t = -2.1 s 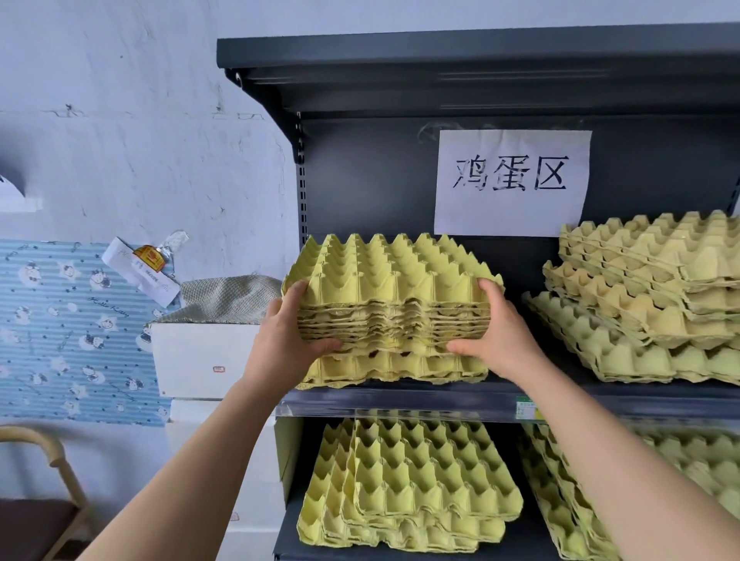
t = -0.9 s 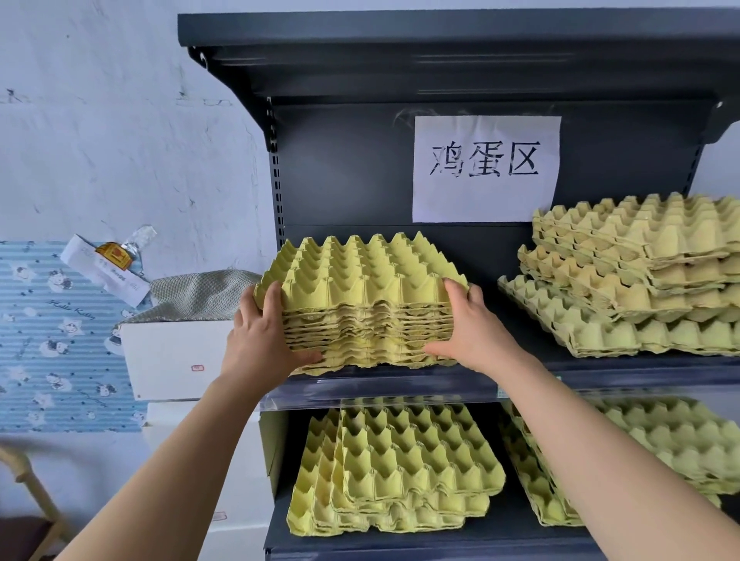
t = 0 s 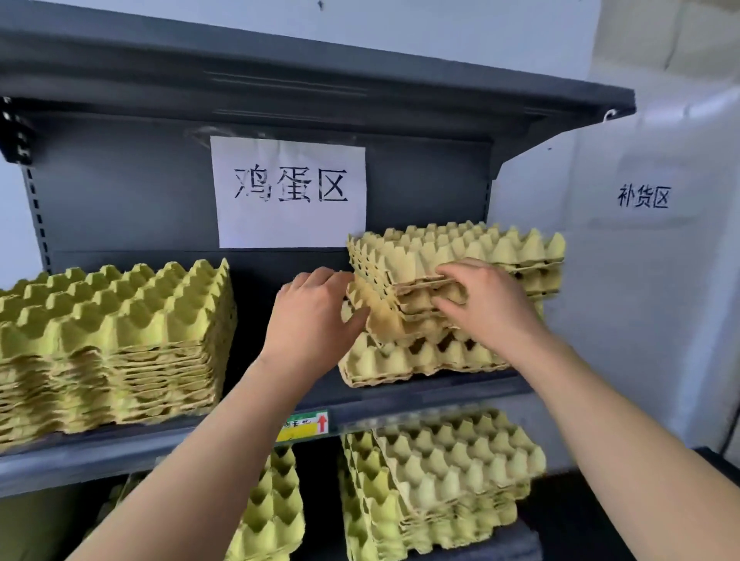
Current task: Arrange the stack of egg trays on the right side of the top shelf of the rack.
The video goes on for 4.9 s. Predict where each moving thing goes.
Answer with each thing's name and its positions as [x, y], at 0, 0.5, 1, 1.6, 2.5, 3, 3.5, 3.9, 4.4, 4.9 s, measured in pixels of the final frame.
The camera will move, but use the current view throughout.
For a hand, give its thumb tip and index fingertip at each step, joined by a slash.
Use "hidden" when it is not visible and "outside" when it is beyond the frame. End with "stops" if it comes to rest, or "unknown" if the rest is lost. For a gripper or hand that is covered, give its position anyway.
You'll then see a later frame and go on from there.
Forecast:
stack of beige egg trays: [445, 295] [492, 284] [498, 289] [519, 292] [505, 291] [513, 291] [520, 299] [540, 290] [541, 287] [536, 294]
left hand: [366, 307]/[350, 275] [443, 288]/[429, 248] [440, 303]/[429, 244] [456, 321]/[436, 265] [427, 314]/[421, 247] [431, 307]/[429, 239] [443, 314]/[432, 253] [485, 297]/[480, 238] [454, 292]/[460, 236] [474, 308]/[482, 252]
right hand: [432, 295]/[435, 264] [492, 274]/[489, 240] [504, 292]/[495, 253] [510, 308]/[511, 261] [505, 303]/[503, 246] [512, 299]/[511, 243] [534, 323]/[535, 254] [546, 293]/[542, 240] [541, 290]/[552, 212] [550, 313]/[541, 249]

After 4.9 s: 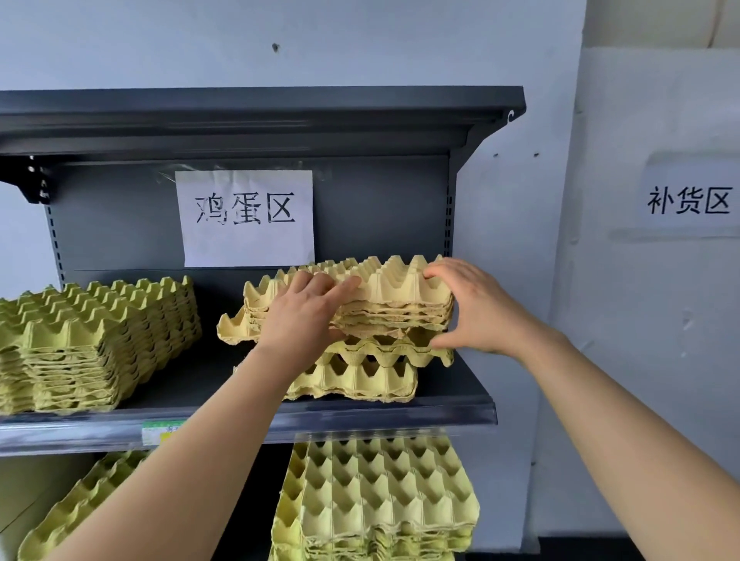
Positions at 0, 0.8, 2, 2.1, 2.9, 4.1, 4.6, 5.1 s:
stack of beige egg trays: [353, 318] [339, 296] [328, 316] [328, 313] [331, 292] [345, 312] [336, 324] [352, 324]
left hand: [349, 330]/[356, 272] [306, 285]/[315, 227] [335, 324]/[344, 272] [327, 321]/[337, 271] [309, 309]/[320, 249] [284, 320]/[285, 277] [278, 338]/[280, 295] [310, 354]/[297, 304]
right hand: [426, 340]/[422, 269] [398, 290]/[406, 236] [378, 329]/[377, 245] [389, 327]/[384, 246] [385, 283]/[379, 231] [388, 315]/[397, 278] [379, 332]/[382, 302] [410, 348]/[401, 302]

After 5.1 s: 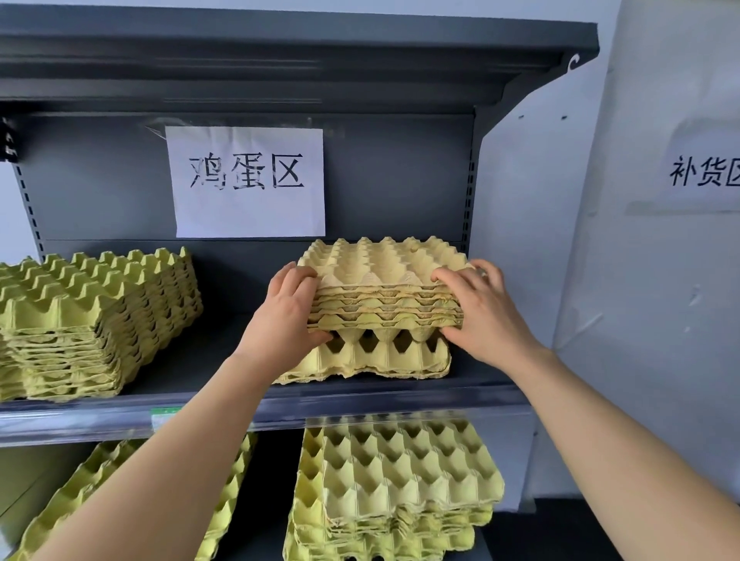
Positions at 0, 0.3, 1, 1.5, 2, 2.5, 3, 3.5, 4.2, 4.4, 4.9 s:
stack of beige egg trays: [379, 301] [356, 297] [354, 303] [354, 292] [318, 282] [367, 281] [360, 301] [356, 295] [345, 305] [341, 309] [350, 310]
left hand: [334, 333]/[317, 279] [301, 332]/[282, 276] [369, 338]/[361, 262] [340, 321]/[329, 249] [298, 322]/[286, 253] [286, 296]/[281, 226] [312, 354]/[299, 271] [299, 335]/[288, 260] [278, 344]/[267, 280] [275, 358]/[265, 295] [288, 354]/[277, 293]
right hand: [442, 327]/[434, 277] [414, 324]/[407, 276] [428, 341]/[429, 265] [430, 336]/[432, 235] [397, 305]/[389, 214] [402, 308]/[401, 234] [363, 331]/[367, 267] [415, 328]/[408, 257] [377, 350]/[376, 276] [372, 358]/[370, 287] [391, 350]/[394, 266]

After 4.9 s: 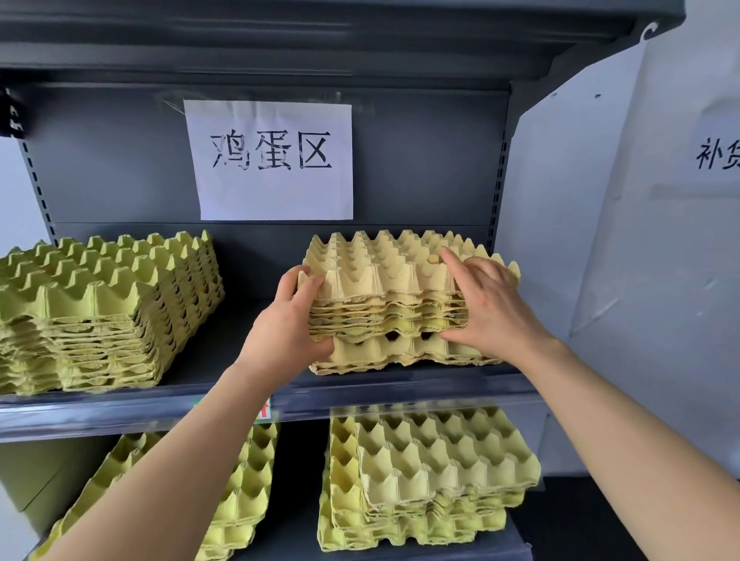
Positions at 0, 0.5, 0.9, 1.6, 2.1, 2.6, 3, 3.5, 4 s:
left hand: [333, 341]/[319, 278] [341, 353]/[329, 277] [350, 340]/[336, 277] [354, 354]/[338, 294] [394, 361]/[335, 267] [383, 339]/[331, 275] [382, 311]/[343, 261] [374, 289]/[360, 268] [371, 312]/[363, 282]
right hand: [437, 336]/[443, 249] [451, 306]/[469, 245] [477, 300]/[492, 276] [481, 313]/[494, 288] [471, 343]/[487, 282] [465, 336]/[482, 283] [460, 309]/[475, 271] [446, 279]/[443, 269] [445, 298]/[445, 274]

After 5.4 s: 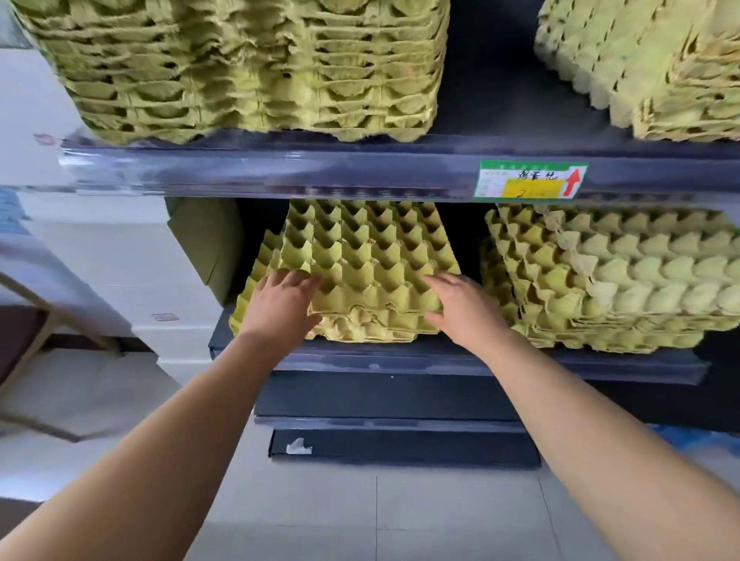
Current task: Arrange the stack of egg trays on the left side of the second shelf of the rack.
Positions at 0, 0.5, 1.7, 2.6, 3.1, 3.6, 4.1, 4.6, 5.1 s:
short stack of yellow egg trays: [353, 268] [348, 269] [351, 267] [336, 268] [338, 268] [338, 267] [334, 266] [309, 260] [332, 271]
left hand: [322, 312]/[321, 268] [307, 311]/[310, 280] [310, 324]/[308, 274] [289, 330]/[286, 284] [297, 329]/[277, 279] [291, 320]/[270, 278] [283, 315]/[262, 275] [255, 318]/[233, 278] [282, 331]/[257, 281]
right hand: [424, 310]/[422, 272] [408, 318]/[409, 299] [422, 316]/[414, 282] [396, 329]/[392, 296] [389, 331]/[389, 285] [389, 324]/[387, 282] [384, 320]/[379, 279] [354, 319]/[350, 278] [366, 329]/[374, 291]

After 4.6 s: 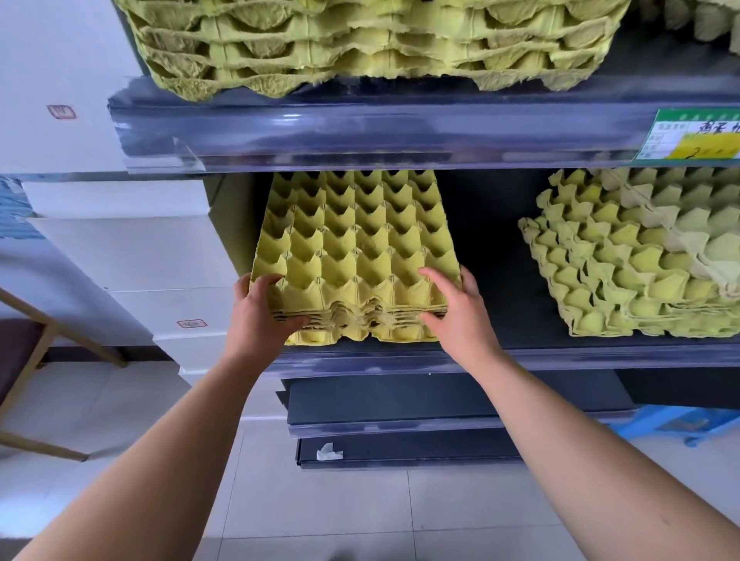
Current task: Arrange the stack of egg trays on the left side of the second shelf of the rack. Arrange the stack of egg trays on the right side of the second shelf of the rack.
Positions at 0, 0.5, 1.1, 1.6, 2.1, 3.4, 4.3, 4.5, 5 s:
short stack of yellow egg trays: [356, 252] [379, 264] [386, 264] [371, 266] stops
stack of pale green and yellow egg trays: [647, 249] [647, 249] [647, 249] [647, 249] [636, 258] [608, 251] [609, 249] [607, 252] [616, 252]
left hand: [309, 320]/[279, 276] [338, 334]/[305, 279] [361, 315]/[334, 284] [666, 289]/[635, 248] outside/[725, 258] [693, 293]/[660, 264] [684, 293]/[654, 265] [691, 296]/[666, 263] [709, 299]/[666, 248]
right hand: [423, 316]/[418, 270] [435, 327]/[440, 284] [469, 318]/[472, 282] outside outside outside outside outside outside

